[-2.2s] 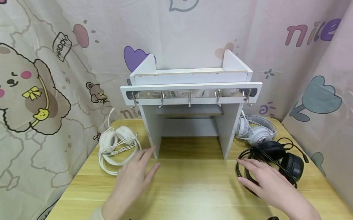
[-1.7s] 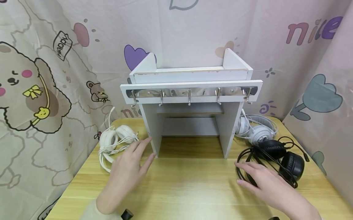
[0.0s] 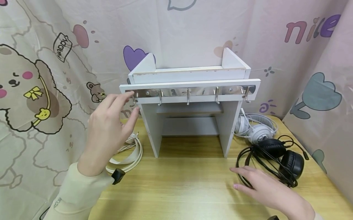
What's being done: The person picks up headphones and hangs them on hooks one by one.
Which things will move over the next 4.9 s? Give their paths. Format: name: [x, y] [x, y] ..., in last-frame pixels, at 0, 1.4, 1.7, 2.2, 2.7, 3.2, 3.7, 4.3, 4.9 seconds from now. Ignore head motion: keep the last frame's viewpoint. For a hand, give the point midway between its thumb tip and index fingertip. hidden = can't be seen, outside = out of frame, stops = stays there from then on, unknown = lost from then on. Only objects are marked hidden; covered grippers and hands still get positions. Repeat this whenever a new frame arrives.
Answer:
black headset: [275, 161] [275, 161] [275, 161] [275, 161] [275, 161] [275, 161] [263, 164] [262, 166] [261, 167]
left hand: [130, 100] [140, 79] [142, 80] [142, 81] [142, 81] [140, 86] [138, 87] stops
right hand: [228, 180] [235, 169] [237, 162] [238, 156] [239, 155] [239, 158] [237, 160] stops

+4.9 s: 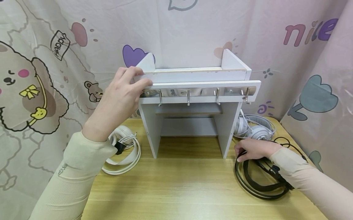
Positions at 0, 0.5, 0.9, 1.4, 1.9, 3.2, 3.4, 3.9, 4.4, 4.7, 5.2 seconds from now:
black headset: [268, 169] [262, 169] [258, 172] [261, 176] [263, 178] [263, 174] [259, 173] [251, 165] [248, 162] [243, 158] [242, 158]
right hand: [236, 161] [231, 159] [228, 156] [228, 155] [231, 155] [243, 143] [244, 142] [247, 138] [249, 136] [251, 135] [252, 134]

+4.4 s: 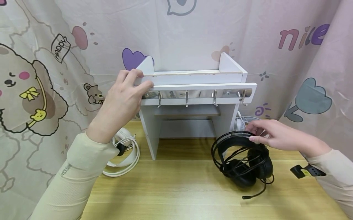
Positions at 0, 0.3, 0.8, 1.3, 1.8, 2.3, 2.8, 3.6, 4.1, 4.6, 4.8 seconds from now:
black headset: [243, 159] [239, 155] [236, 155] [233, 154] [232, 153] [231, 151] [229, 146] [227, 135] [227, 133] stops
right hand: [246, 136] [247, 136] [249, 135] [251, 137] [254, 137] [256, 135] [258, 130] [257, 120] [255, 119] stops

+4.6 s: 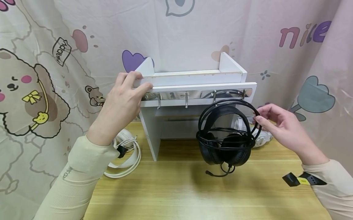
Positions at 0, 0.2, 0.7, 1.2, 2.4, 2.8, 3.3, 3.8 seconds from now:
left hand: [136, 92] [136, 92] [136, 92] [136, 92] [145, 85] stops
right hand: [255, 118] [254, 118] [255, 119] [255, 118] [267, 108] [273, 104] [273, 105] [273, 112]

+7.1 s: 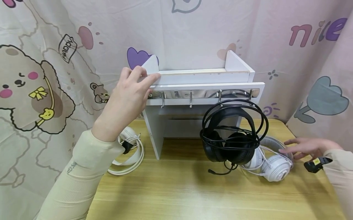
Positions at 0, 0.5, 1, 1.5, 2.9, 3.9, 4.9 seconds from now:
white and gray headset: [268, 160] [268, 159] [268, 159] [267, 161] [275, 162] [279, 164] [283, 167]
right hand: [285, 147] [274, 136] [269, 139] [270, 137] [282, 136] [286, 133] [289, 135]

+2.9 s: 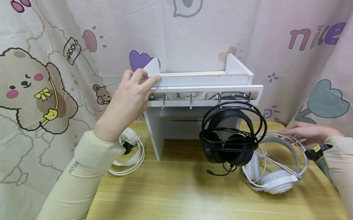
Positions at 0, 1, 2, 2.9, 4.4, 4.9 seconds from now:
white and gray headset: [274, 164] [279, 166] [282, 168] [290, 160] [315, 160] [311, 159]
right hand: [282, 138] [285, 135] [288, 137] [292, 133] [334, 118] unknown

